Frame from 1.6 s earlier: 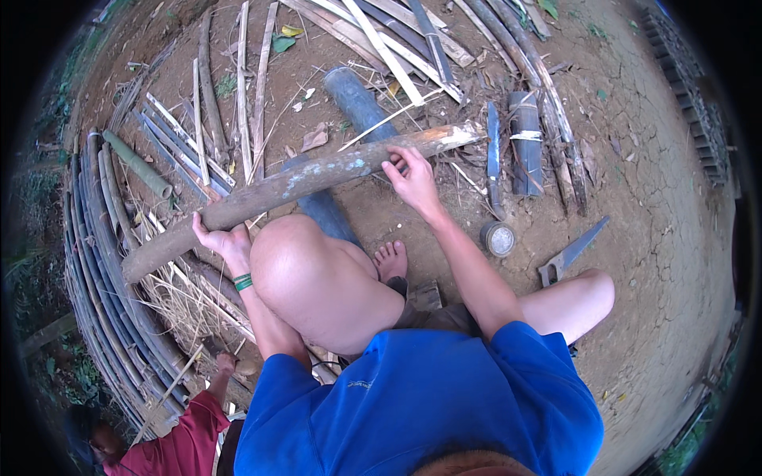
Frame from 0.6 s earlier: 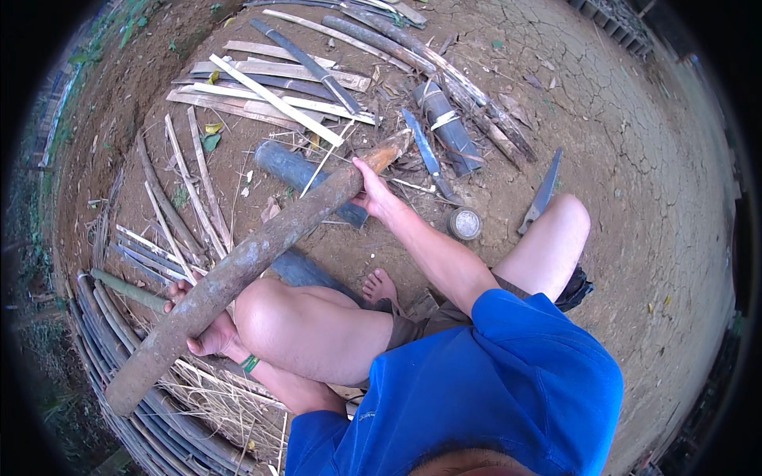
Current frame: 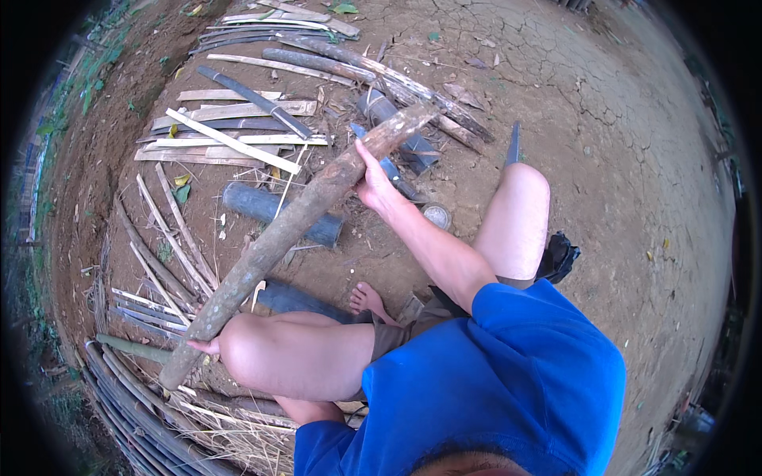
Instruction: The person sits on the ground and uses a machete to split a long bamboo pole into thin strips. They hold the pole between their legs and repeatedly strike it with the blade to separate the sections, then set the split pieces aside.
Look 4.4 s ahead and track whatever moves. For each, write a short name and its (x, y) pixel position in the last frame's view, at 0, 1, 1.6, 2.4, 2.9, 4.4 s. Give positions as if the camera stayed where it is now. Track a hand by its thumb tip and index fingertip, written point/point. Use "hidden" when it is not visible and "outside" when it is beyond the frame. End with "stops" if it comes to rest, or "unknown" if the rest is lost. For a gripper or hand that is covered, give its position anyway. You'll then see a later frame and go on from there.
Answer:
brown wooden log with orange sharpened tip: (286, 232) (288, 221) (312, 115) (379, 81) (357, 67) (357, 67)
left hand: (181, 342)/(188, 338) (160, 322)/(168, 309) (179, 113)/(193, 112) (310, 236)/(300, 198) (296, 247)/(282, 231) (321, 322)/(299, 340)
right hand: (353, 140)/(345, 149) (354, 154)/(347, 162) (449, 107)/(430, 113) (430, 96)/(421, 111) (398, 102)/(395, 113) (324, 243)/(315, 201)

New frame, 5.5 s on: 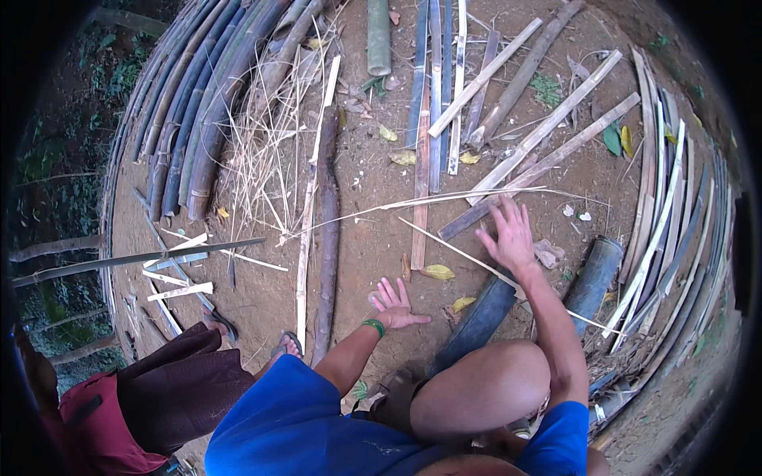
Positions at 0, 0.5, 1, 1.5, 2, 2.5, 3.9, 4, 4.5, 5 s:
lichen-spotted wooden log: (292, 42) (292, 42) (292, 42) (326, 5) outside (609, 131) (660, 345) (662, 352) (625, 407) (621, 433)
left hand: (431, 320)/(394, 279) (394, 320)/(380, 293) (343, 69)/(334, 61) (309, 58)/(286, 45) (326, 33)/(291, 23) unknown
right hand: (480, 231)/(492, 202) (447, 137)/(465, 117) (465, 146)/(480, 129) (464, 152)/(481, 141) (454, 140)/(469, 125) (544, 101)/(509, 90) (508, 440)/(520, 445) (516, 441)/(528, 441) (546, 399)/(551, 403) (563, 394)/(554, 398)

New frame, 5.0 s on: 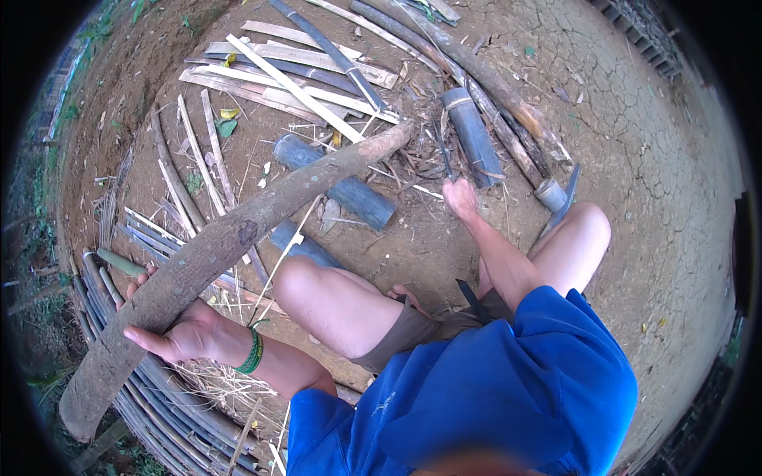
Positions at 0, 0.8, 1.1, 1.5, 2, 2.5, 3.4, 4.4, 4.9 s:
lichen-spotted wooden log: (226, 242) (271, 230) (263, 239) (259, 229) (275, 222) (286, 203) (263, 230) (269, 234) (261, 210)
machete: (445, 155) (381, 162) (398, 150) (402, 157) (388, 152) (447, 152) (398, 150) (427, 159) (430, 169)
left hand: (128, 338)/(121, 293) (172, 415)/(133, 343) (172, 410)/(130, 337) (164, 415)/(116, 312) (176, 401)/(138, 334) (170, 359)/(138, 284) (142, 370)/(141, 299) (117, 362)/(111, 288) (104, 285)/(109, 266)
right hand: (443, 179)/(456, 186) (403, 187)/(416, 192) (414, 171)/(425, 188) (407, 174)/(420, 194) (420, 183)/(432, 194) (448, 159)/(453, 180) (415, 175)/(428, 197) (437, 187)/(442, 206) (433, 180)/(437, 195)

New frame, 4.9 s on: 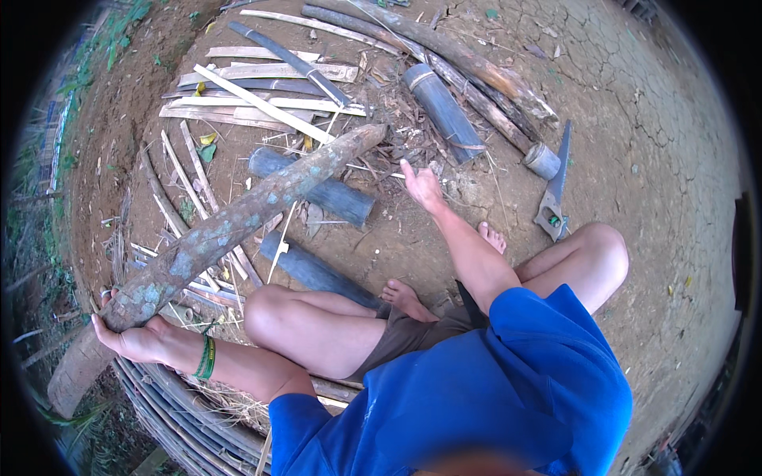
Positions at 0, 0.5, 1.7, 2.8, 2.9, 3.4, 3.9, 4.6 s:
lichen-spotted wooden log: (220, 232) (220, 249) (234, 235) (223, 239) (219, 249) (234, 223) (217, 236) (223, 227)
machete: (395, 157) (351, 163) (386, 142) (385, 145) (338, 168) (404, 137) (373, 143) (365, 146)
left hand: (95, 319)/(99, 303) (99, 358)/(93, 321) (97, 345)/(101, 305) (123, 369)/(97, 329) (131, 385)/(99, 341) (130, 374)/(103, 320) (107, 333)/(111, 301) (122, 356)/(106, 315)
right hand: (399, 168)/(410, 183) (377, 183)/(391, 194) (393, 161)/(407, 187) (395, 163)/(407, 190) (370, 192)/(393, 204) (414, 156)/(423, 182) (388, 162)/(408, 186) (380, 168)/(400, 192)

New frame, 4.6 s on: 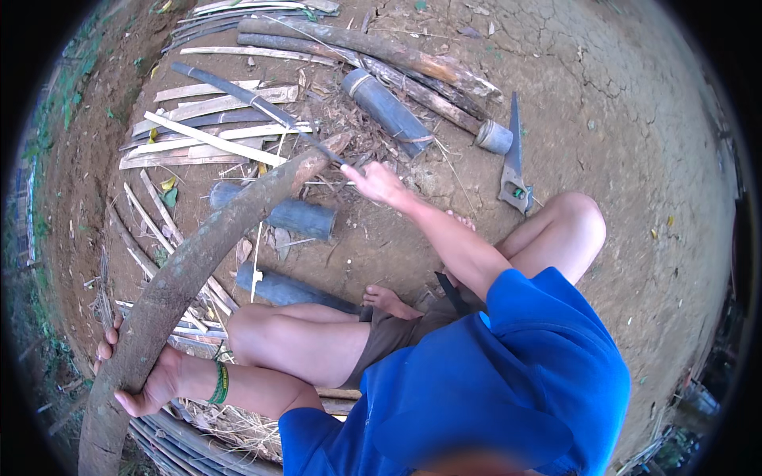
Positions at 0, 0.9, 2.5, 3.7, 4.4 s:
lichen-spotted wooden log: (196, 256) (212, 246) (186, 285) (227, 320) (237, 337)
machete: (326, 152) (327, 152) (373, 140) (346, 160) (336, 175)
left hand: (122, 398)/(100, 360) (111, 386)/(102, 357) (136, 425)/(92, 347) (183, 424)/(190, 432) (178, 445)/(214, 442)
right hand: (344, 172)/(368, 191) (356, 178)/(376, 197) (383, 165)/(397, 186) (379, 190)/(410, 207) (373, 207)/(402, 217)

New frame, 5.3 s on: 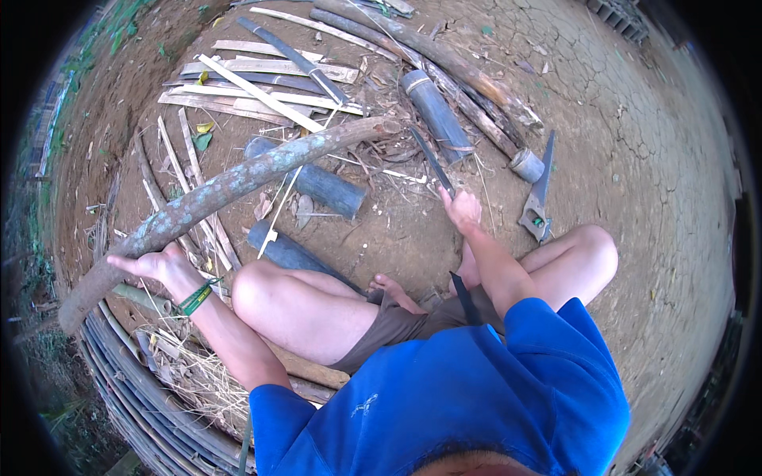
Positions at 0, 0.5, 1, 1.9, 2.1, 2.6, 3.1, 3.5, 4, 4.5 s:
lichen-spotted wooden log: (232, 184) (277, 202) (290, 212) (239, 179) (283, 140) (391, 63) (414, 61) (420, 69) (420, 69) (415, 62)
machete: (433, 164) (427, 190) (460, 189) stops
left hand: (112, 263)/(122, 235) (187, 264)/(195, 261) (220, 267)/(228, 266) (70, 296)/(90, 234) (98, 160)/(134, 137) (337, 13)/(320, 19) (365, 157)/(359, 124) (344, 188)/(330, 163) (345, 193)/(330, 170) (346, 195)/(333, 171)
right hand: (439, 188)/(456, 199) (449, 212)/(460, 204) (541, 159)/(542, 170) (444, 155)/(444, 106) (471, 170)/(471, 128) (485, 155)/(499, 135) (484, 108)/(491, 93) (489, 121)/(509, 95) (500, 106)/(506, 81) (467, 107)/(477, 91)

